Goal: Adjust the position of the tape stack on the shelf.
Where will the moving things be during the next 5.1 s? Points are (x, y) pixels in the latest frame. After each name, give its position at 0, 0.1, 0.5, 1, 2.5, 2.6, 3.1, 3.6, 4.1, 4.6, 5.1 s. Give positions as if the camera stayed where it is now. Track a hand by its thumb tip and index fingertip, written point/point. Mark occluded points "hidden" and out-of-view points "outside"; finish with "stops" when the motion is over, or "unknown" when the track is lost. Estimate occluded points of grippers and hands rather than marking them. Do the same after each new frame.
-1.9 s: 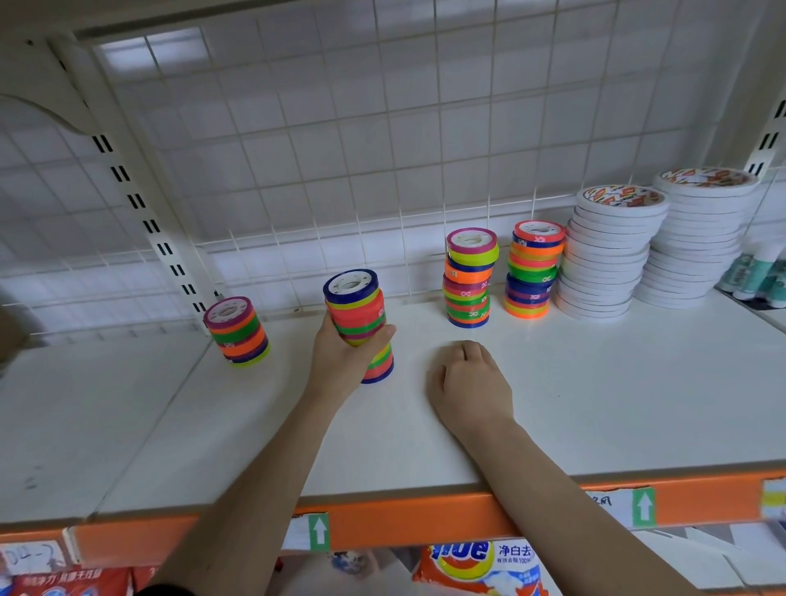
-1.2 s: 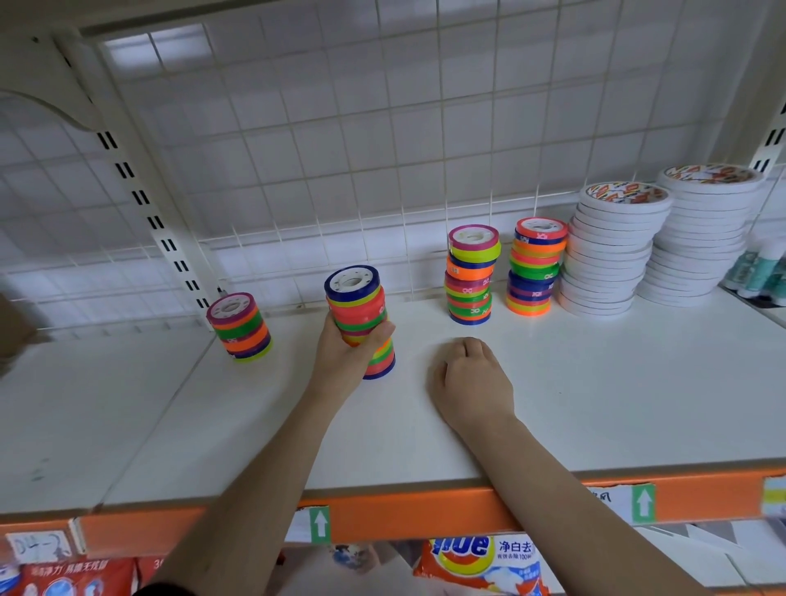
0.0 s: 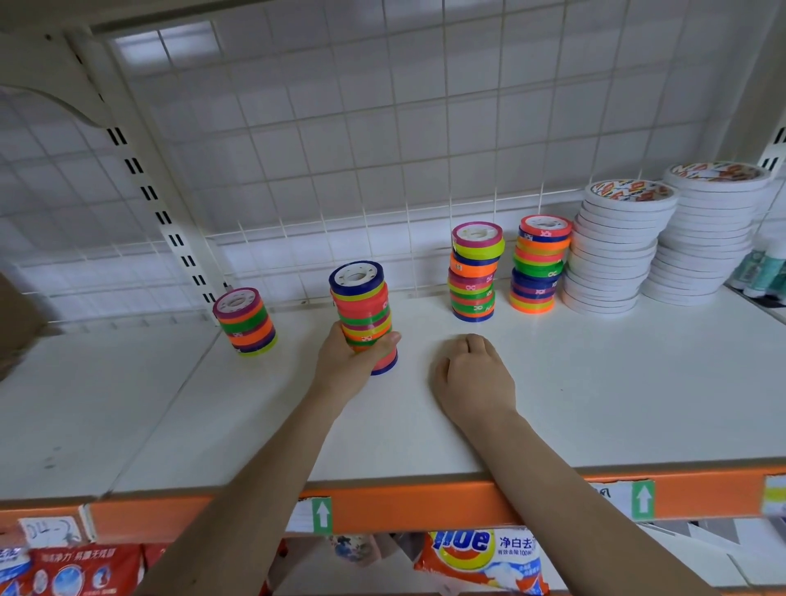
left hand: (398, 337)/(384, 320) (402, 339)/(384, 322) (397, 348)/(374, 322) (393, 338)/(372, 318) (396, 358)/(359, 323) (395, 359)/(361, 324) (397, 308)/(354, 271) (396, 287)/(333, 263) (400, 294)/(348, 265) (396, 270)/(335, 258) (398, 271)/(345, 261)

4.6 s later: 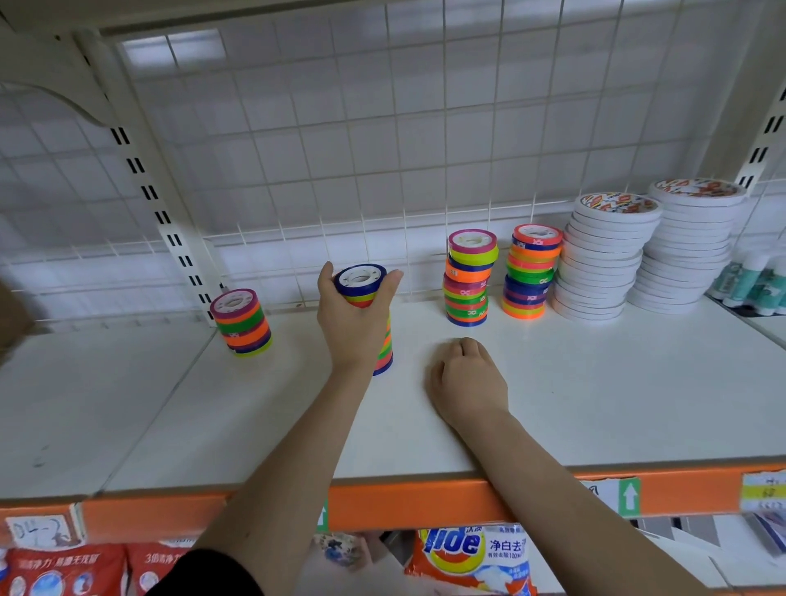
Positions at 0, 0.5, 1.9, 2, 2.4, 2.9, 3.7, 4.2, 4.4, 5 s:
left hand: (393, 274)/(333, 261) (396, 275)/(344, 264) (393, 299)/(354, 287) (392, 301)/(358, 294) (394, 306)/(360, 294) (397, 310)/(353, 293) (395, 319)/(358, 300) (397, 323)/(360, 301) (387, 337)/(364, 305) (395, 323)/(344, 292)

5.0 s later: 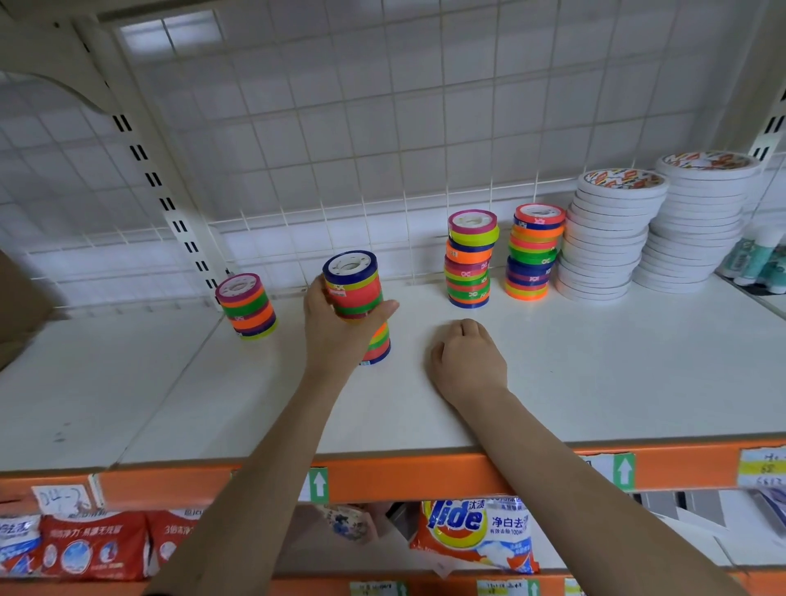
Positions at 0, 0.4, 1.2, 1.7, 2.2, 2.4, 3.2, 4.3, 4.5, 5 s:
tall multicolored tape stack with blue top: (357, 307) (360, 307) (361, 306) (360, 306) (347, 296) (326, 289) (316, 284) stops
left hand: (394, 304)/(344, 275) (381, 286)/(353, 264) (365, 268)/(338, 244) (383, 358)/(350, 312) (373, 336)/(347, 321) (352, 326)/(322, 312) (341, 321)/(314, 305) (395, 338)/(379, 313) (408, 333)/(386, 318) (381, 329)/(363, 329)
right hand: (442, 337)/(451, 325) (442, 337)/(450, 324) (442, 337)/(450, 327) (443, 337)/(452, 326) (441, 337)/(451, 325) (440, 337)/(452, 325) (437, 338)/(446, 326) (479, 321)/(491, 311) (474, 307)/(492, 289) (441, 296)/(472, 269)

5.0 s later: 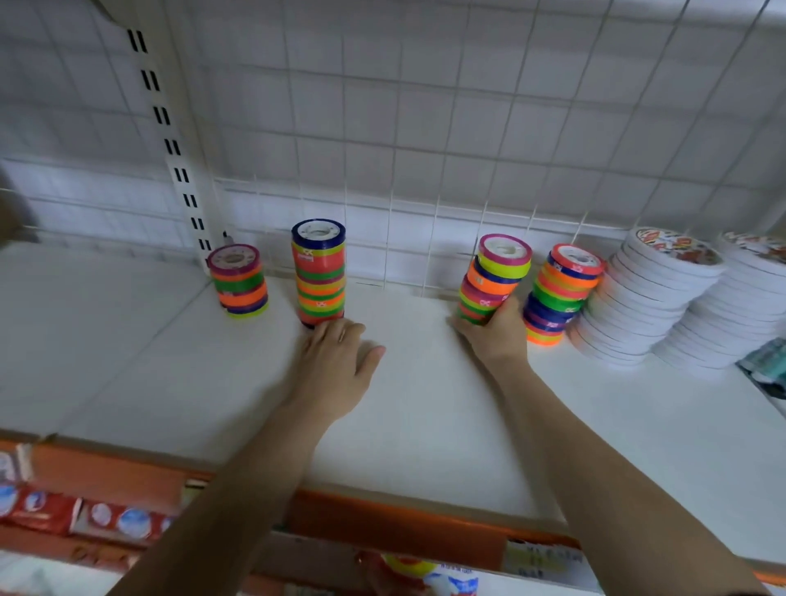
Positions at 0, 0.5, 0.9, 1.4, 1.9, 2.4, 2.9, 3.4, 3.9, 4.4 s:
tall multicolored tape stack with magenta top: (491, 283) (489, 307) (491, 316) (491, 321) (491, 322) (492, 323) (498, 323) stops
left hand: (382, 346)/(360, 335) (375, 349)/(357, 341) (373, 350)/(357, 341) (370, 354)/(357, 350) (371, 351)/(355, 364) stops
right hand: (450, 318)/(488, 296) (455, 353)/(481, 316) (436, 351)/(484, 314) (454, 370)/(479, 323) (453, 365)/(488, 320) (454, 373)/(491, 323) (463, 369)/(510, 330) (461, 364)/(505, 336) (465, 369)/(526, 324) (464, 366)/(518, 334)

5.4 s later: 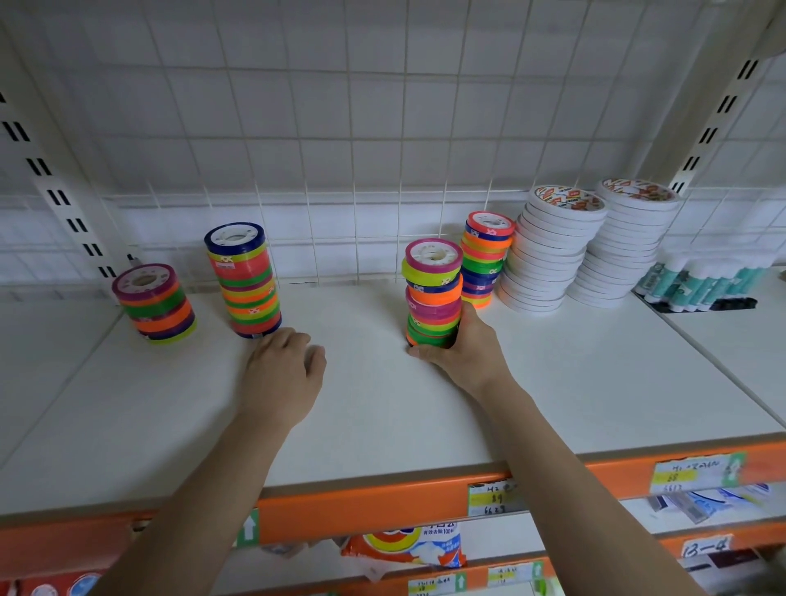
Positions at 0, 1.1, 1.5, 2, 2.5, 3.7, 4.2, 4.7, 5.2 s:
right hand: (408, 347)/(437, 301) (405, 334)/(434, 293) (414, 341)/(431, 293) (404, 346)/(426, 300) (409, 359)/(421, 304) (409, 348)/(445, 289) (398, 342)/(450, 282) (407, 338)/(450, 284) (406, 331)/(456, 283)

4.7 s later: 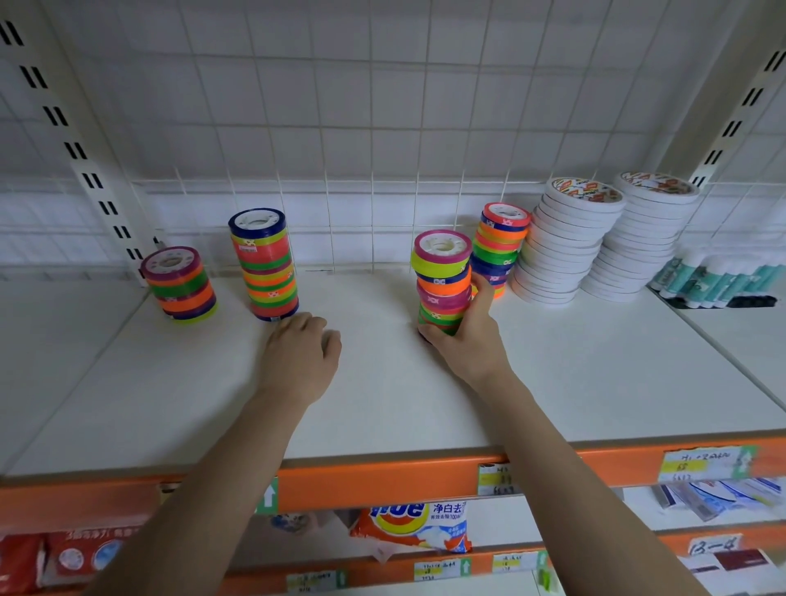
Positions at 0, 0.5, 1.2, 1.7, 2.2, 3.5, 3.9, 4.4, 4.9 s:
right hand: (421, 325)/(464, 273) (420, 318)/(470, 272) (422, 316)/(468, 272) (422, 322)/(442, 298) (422, 328)/(453, 291) (429, 306)/(454, 279) (400, 280)/(463, 263) (430, 286)/(465, 260) (429, 291)/(460, 273)

